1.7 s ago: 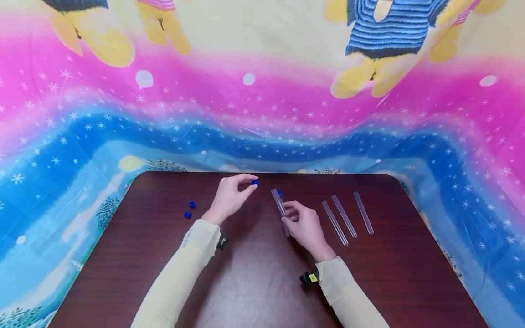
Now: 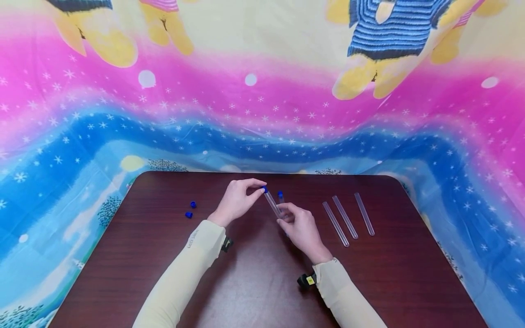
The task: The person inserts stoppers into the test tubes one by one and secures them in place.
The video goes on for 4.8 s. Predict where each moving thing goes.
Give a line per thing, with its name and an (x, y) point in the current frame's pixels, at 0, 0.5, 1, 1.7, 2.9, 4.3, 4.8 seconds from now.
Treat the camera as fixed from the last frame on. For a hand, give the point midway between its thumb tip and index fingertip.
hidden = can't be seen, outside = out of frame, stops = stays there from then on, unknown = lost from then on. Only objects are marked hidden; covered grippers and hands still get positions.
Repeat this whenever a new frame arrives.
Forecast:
right hand: (279, 215) (279, 215) (278, 214) (277, 212) (277, 206) stops

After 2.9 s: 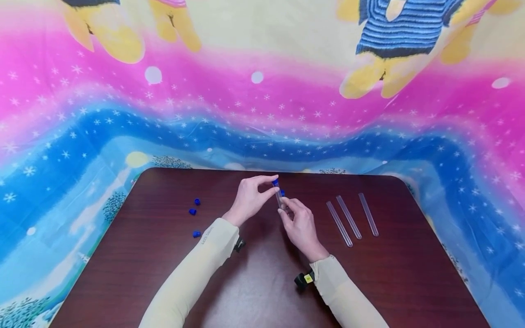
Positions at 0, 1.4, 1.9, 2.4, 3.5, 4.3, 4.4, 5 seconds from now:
clear test tube: (281, 204) (279, 201) (281, 201) (282, 203) (286, 205) (295, 205) (296, 205) (299, 207)
blue stopper: (276, 182) (271, 179) (273, 180) (275, 181) (280, 184) (288, 184) (290, 183) (293, 185)
left hand: (281, 182) (277, 180) (271, 178) (266, 179) (247, 179) (235, 187) (233, 187) (222, 186)
right hand: (282, 204) (278, 201) (280, 201) (283, 203) (288, 205) (296, 205) stops

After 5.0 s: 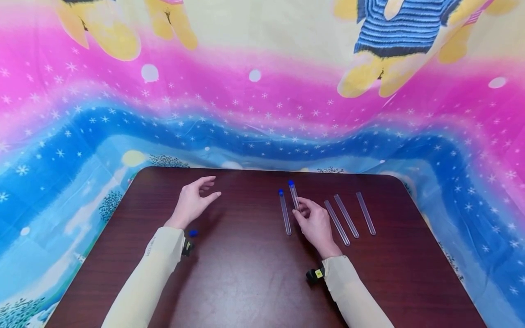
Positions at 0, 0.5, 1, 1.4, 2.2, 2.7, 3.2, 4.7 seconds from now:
clear test tube: (297, 206) (299, 206) (300, 207) (302, 209) (304, 211) stops
blue stopper: (291, 184) (293, 184) (294, 185) (296, 185) (299, 187) (298, 187) (297, 188) (298, 194)
left hand: (219, 185) (209, 184) (200, 188) (198, 195) (197, 199) (197, 197) (199, 195) (211, 195)

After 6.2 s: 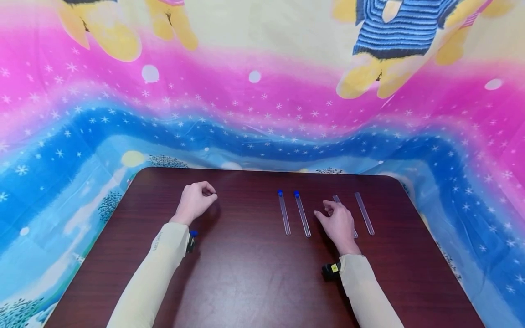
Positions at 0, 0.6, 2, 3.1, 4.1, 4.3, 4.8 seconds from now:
clear test tube: hidden hidden (333, 221) (331, 213) (325, 205) (323, 204) (316, 203)
blue stopper: hidden (218, 192) (220, 192) (223, 191) (226, 189) stops
left hand: (217, 195) (222, 191) (225, 194) (228, 193) (230, 190) (231, 190) (233, 187)
right hand: (322, 207) (325, 208) (334, 214) (331, 206) (326, 198) (323, 198) (317, 198)

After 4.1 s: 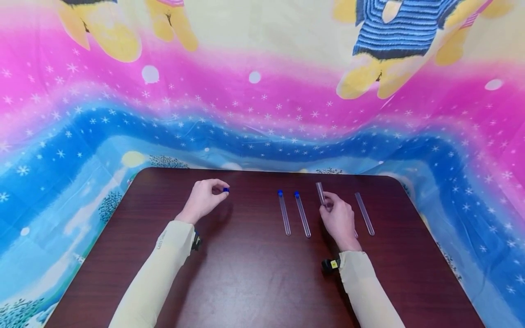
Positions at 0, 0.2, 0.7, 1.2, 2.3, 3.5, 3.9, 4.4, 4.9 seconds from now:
clear test tube: (325, 205) (323, 204) (316, 203) (312, 204) (294, 205) (281, 207) (277, 209) stops
blue stopper: (226, 190) (227, 189) (229, 188) (234, 186) (242, 184) (254, 181) (257, 182) (262, 184) (264, 185)
left hand: (230, 191) (231, 190) (233, 188) (238, 186) (247, 184) (259, 181) (262, 181) (266, 182) (268, 182)
right hand: (326, 198) (323, 198) (317, 198) (313, 199) (295, 200) (279, 204) (275, 206) stops

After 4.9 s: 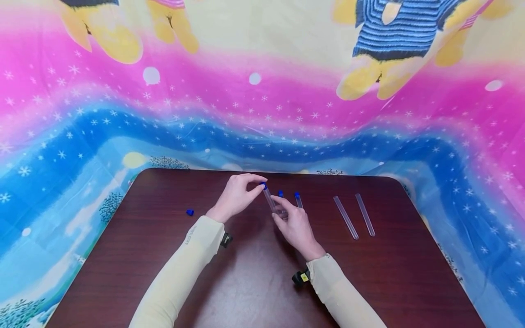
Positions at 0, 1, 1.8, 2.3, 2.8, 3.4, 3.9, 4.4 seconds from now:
clear test tube: (274, 209) (275, 207) (276, 205) (275, 204) (274, 204) (274, 206) (282, 204) (289, 203)
blue stopper: (264, 186) (266, 186) (267, 184) (267, 184) (265, 184) (265, 186) (275, 183) (282, 180)
right hand: (274, 207) (274, 206) (275, 202) (274, 202) (272, 201) (274, 203) (281, 201) (289, 200)

